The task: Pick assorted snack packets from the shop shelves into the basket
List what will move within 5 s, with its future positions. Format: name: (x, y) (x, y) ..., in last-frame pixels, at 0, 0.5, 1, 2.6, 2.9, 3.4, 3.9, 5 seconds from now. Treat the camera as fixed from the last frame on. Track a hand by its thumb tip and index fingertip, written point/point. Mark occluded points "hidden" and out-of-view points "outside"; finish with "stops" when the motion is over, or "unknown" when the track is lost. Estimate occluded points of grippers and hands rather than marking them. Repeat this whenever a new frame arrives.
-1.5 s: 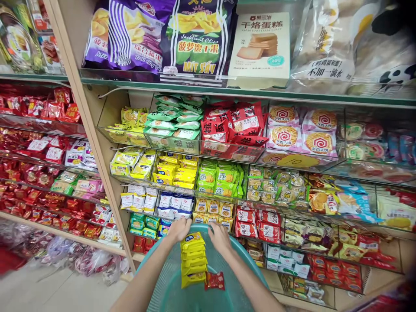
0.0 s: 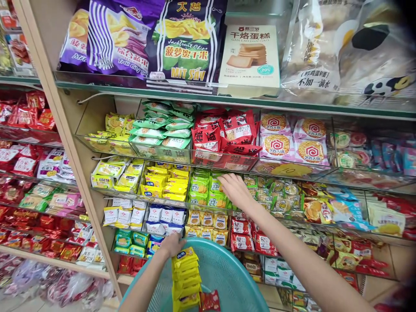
teal plastic basket: (198, 293) (198, 296) (199, 297) outside outside outside (202, 311) (200, 301)
green cracker packet: hidden (218, 185) (218, 187) hidden (211, 291) stops

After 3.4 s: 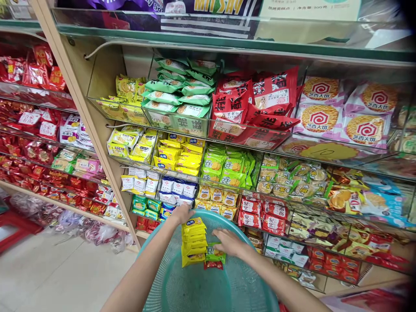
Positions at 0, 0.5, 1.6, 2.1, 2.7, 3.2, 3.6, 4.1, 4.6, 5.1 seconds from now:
teal plastic basket: (208, 276) (206, 266) (205, 258) (206, 263) (206, 269) (205, 268) (205, 266) (204, 258) stops
green cracker packet: hidden hidden (215, 158) (223, 158) (222, 236) (217, 247) (214, 244) (218, 249) stops
right hand: (216, 248)/(212, 237) (226, 196)/(223, 195) (215, 164)/(212, 157) (219, 166)/(218, 155) (222, 233)/(220, 226) (216, 240)/(214, 235) (214, 246)/(216, 234) (220, 165)/(216, 156) (214, 160)/(212, 150) (212, 158)/(214, 158)

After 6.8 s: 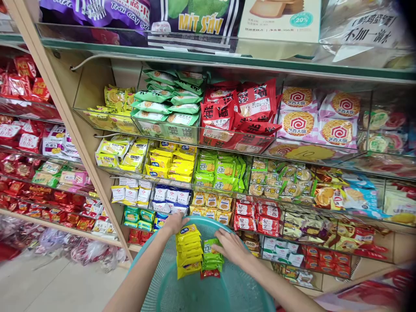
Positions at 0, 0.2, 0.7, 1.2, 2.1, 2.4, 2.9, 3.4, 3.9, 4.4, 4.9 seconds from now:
teal plastic basket: (203, 279) (203, 279) (202, 275) (202, 272) (202, 270) (201, 270) (203, 278) (203, 277) (203, 276) (202, 274) (202, 267)
green cracker packet: hidden hidden hidden hidden (225, 167) (225, 168) (211, 207) (217, 243) (212, 243) (208, 243) (211, 245)
right hand: (214, 247)/(214, 238) (211, 266)/(205, 237) (212, 268)/(203, 236) (213, 204)/(210, 195) (227, 169)/(223, 161) (226, 170)/(226, 166) (217, 212)/(213, 204) (215, 240)/(216, 236) (211, 244)/(210, 234) (213, 261)/(205, 233) (209, 206)/(205, 200)

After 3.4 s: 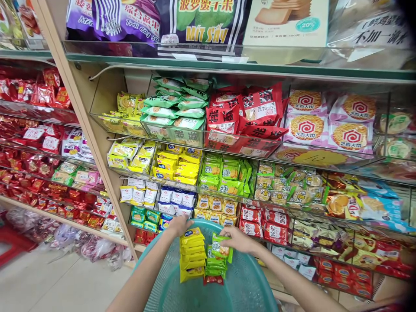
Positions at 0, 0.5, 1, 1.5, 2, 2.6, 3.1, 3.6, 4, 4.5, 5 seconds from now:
teal plastic basket: (206, 282) (206, 281) (206, 279) (205, 271) (204, 269) (204, 268) (206, 280) (205, 280) (206, 281) (205, 280) (205, 277)
green cracker packet: (222, 248) (216, 247) (212, 247) (215, 250) (215, 250) (215, 250) (215, 250) (215, 250) hidden hidden hidden
green cracker packet: hidden hidden hidden hidden (211, 167) (210, 166) (212, 198) (219, 241) (216, 242) (213, 242) (212, 240)
right hand: (220, 244)/(221, 241) (215, 248)/(214, 238) (216, 266)/(209, 236) (213, 209)/(210, 203) (212, 170)/(209, 159) (211, 169)/(212, 166) (215, 202)/(213, 197) (216, 238)/(220, 235) (214, 240)/(215, 236) (214, 252)/(214, 235) (215, 252)/(212, 232)

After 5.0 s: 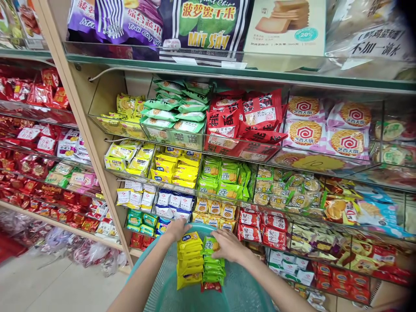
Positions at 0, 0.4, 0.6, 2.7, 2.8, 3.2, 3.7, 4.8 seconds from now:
teal plastic basket: (203, 284) (203, 284) (203, 283) hidden hidden hidden (196, 232) (194, 284)
red snack packet with black lettering: (223, 122) (223, 122) (223, 122) (223, 122) (223, 122) (223, 122) (221, 117) (192, 281)
right hand: (213, 258)/(210, 237) (208, 224)/(208, 223) (212, 225)/(210, 226) (217, 179)/(211, 180) (240, 129)/(235, 129) (236, 112)/(236, 109) (238, 100)/(239, 108) (201, 258)/(205, 264)

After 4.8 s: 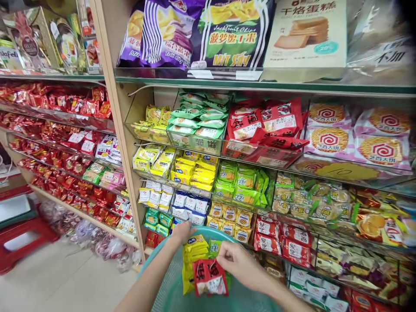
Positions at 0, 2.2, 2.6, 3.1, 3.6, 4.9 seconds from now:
teal plastic basket: (208, 286) hidden (206, 261) (205, 253) (206, 252) (207, 280)
red snack packet with black lettering: (210, 277) (172, 302) stops
red snack packet with black lettering: (245, 127) (245, 127) (245, 127) (237, 123) (236, 124) (242, 120)
right hand: (218, 257)/(223, 264) (210, 275)/(208, 277) (263, 122)/(257, 117) (240, 131)/(240, 112) (238, 133)/(243, 113) (251, 123)/(248, 114)

